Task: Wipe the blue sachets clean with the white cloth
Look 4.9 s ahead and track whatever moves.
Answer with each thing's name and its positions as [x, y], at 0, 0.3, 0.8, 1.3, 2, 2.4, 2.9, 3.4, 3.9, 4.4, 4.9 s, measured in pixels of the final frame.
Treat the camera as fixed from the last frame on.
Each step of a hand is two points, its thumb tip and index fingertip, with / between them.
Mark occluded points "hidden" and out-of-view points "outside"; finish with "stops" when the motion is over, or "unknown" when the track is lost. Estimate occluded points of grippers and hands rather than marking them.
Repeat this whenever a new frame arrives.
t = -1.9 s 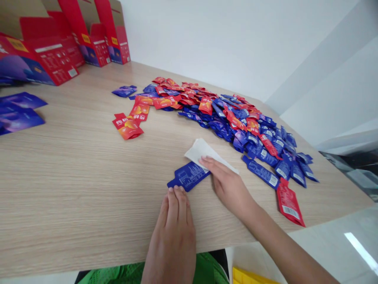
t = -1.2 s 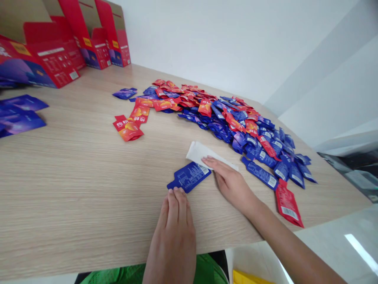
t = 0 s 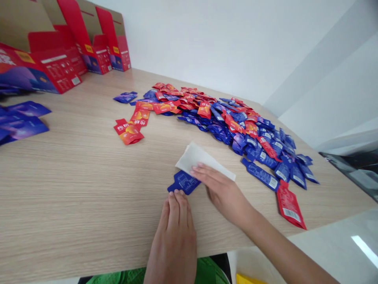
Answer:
white cloth: [202, 163] [213, 155] [217, 152] [215, 155] [214, 154] [193, 167] [191, 169] [216, 153] [218, 155] stops
blue sachet: [187, 181] [187, 181] [187, 181] [187, 181] [187, 181] [187, 181] [187, 181] [193, 173] [161, 167] [85, 161] outside
left hand: [186, 226]/[184, 198] [188, 224]/[184, 198] [188, 225]/[184, 199] [188, 225]/[184, 198] [188, 224]/[184, 198] [187, 226]/[185, 198] [188, 225]/[184, 198] [185, 190]/[180, 170] [147, 167]/[152, 168] [108, 175]/[118, 160] [44, 161]/[31, 148]
right hand: [210, 182]/[188, 174] [223, 171]/[209, 159] [223, 167]/[208, 156] [217, 171]/[202, 160] [223, 167]/[209, 156] [206, 183]/[183, 174] [204, 190]/[180, 183] [224, 167]/[211, 158] [223, 167]/[211, 161] [222, 167]/[211, 162] [220, 169]/[211, 163]

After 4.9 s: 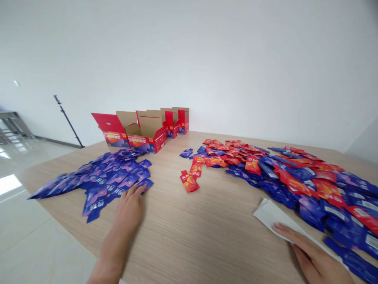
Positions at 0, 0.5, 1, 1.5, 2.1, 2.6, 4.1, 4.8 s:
white cloth: [282, 222] [285, 225] [292, 232] [292, 232] [292, 232] [292, 232] [235, 240] [235, 243]
blue sachet: [140, 188] [140, 185] [155, 185] stops
blue sachet: [356, 263] [356, 263] [368, 268] outside [266, 252] [268, 257] [280, 249] [280, 249]
left hand: [149, 195]/[146, 186] [140, 191]/[140, 189] unknown
right hand: [290, 243]/[273, 229] [288, 240]/[271, 226] [366, 268]/[355, 249] outside [266, 255]/[252, 235] outside [259, 282]/[236, 246] outside/[236, 248]

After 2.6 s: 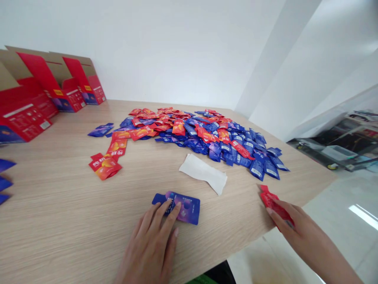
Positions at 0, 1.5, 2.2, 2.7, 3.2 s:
white cloth: [204, 173] [160, 205] [159, 208] [190, 188] [201, 176]
blue sachet: [178, 207] [181, 199] stops
red sachet: [276, 207] [254, 193] stops
left hand: [172, 230]/[180, 205] [163, 255]/[169, 229] [165, 256]/[172, 227] [167, 251]/[173, 220] [174, 243]/[173, 219]
right hand: [272, 209]/[270, 200] [181, 224]/[162, 209] [183, 229]/[160, 212] [205, 200]/[194, 189] [212, 189]/[203, 184]

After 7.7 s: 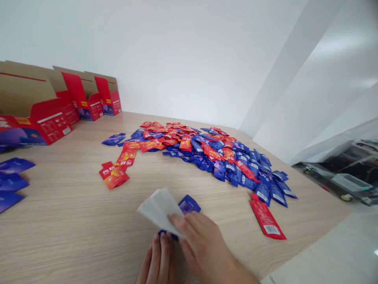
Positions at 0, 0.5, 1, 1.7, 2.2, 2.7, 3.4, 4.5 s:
white cloth: [162, 212] [200, 186] [186, 190] [190, 187] [176, 198] [159, 218] [175, 198] [161, 216]
right hand: [182, 227]/[170, 214] [205, 196]/[197, 188] [198, 203]/[189, 194] [202, 198]/[193, 191] [190, 212]/[179, 202] [180, 229]/[168, 223] [190, 214]/[179, 208] [179, 228]/[167, 222]

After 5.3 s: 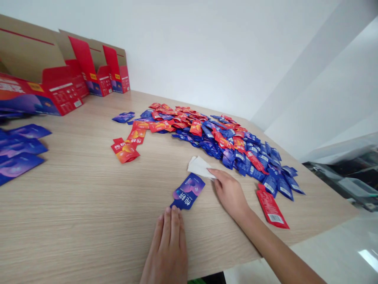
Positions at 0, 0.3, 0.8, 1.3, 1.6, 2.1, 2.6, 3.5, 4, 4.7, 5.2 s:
white cloth: [202, 167] [168, 208] [189, 182] [186, 180] [201, 170] [211, 172] [194, 187] [201, 183] [196, 189] [178, 187] [204, 194]
blue sachet: [188, 192] [188, 192] [188, 192] [188, 192] [188, 192] [192, 186] [185, 204] [188, 196] [194, 204] [180, 211] [180, 211]
left hand: [176, 244]/[180, 215] [174, 242]/[180, 220] [174, 243]/[181, 215] [176, 240]/[180, 216] [176, 238]/[179, 216] [182, 199]/[184, 190] [182, 228]/[184, 210] [170, 218]/[185, 201] [170, 221]/[187, 204] [174, 230]/[182, 202] [176, 240]/[184, 211]
right hand: [216, 178]/[205, 169] [192, 214]/[169, 205] [201, 200]/[181, 190] [208, 197]/[191, 184] [215, 186]/[202, 176] [225, 181]/[217, 172] [213, 198]/[202, 188] [218, 194]/[207, 185] [221, 204]/[208, 192] [191, 205]/[177, 194] [213, 207]/[204, 193]

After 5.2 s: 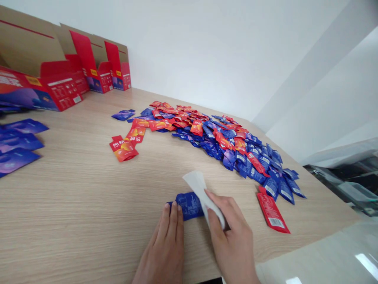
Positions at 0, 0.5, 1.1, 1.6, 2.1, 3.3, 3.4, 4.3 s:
white cloth: [203, 196] [215, 201] [198, 206] [209, 197] [192, 195] [191, 198] [211, 196] [176, 207]
left hand: [173, 242]/[182, 213] [174, 250]/[182, 217] [162, 261]/[170, 225] [164, 265]/[168, 225] stops
right hand: [212, 209]/[203, 195] [223, 210]/[215, 199] [205, 220]/[195, 206] [214, 207]/[208, 198] [201, 213]/[191, 200] [201, 213]/[191, 199] [216, 205]/[209, 195] [193, 223]/[180, 208]

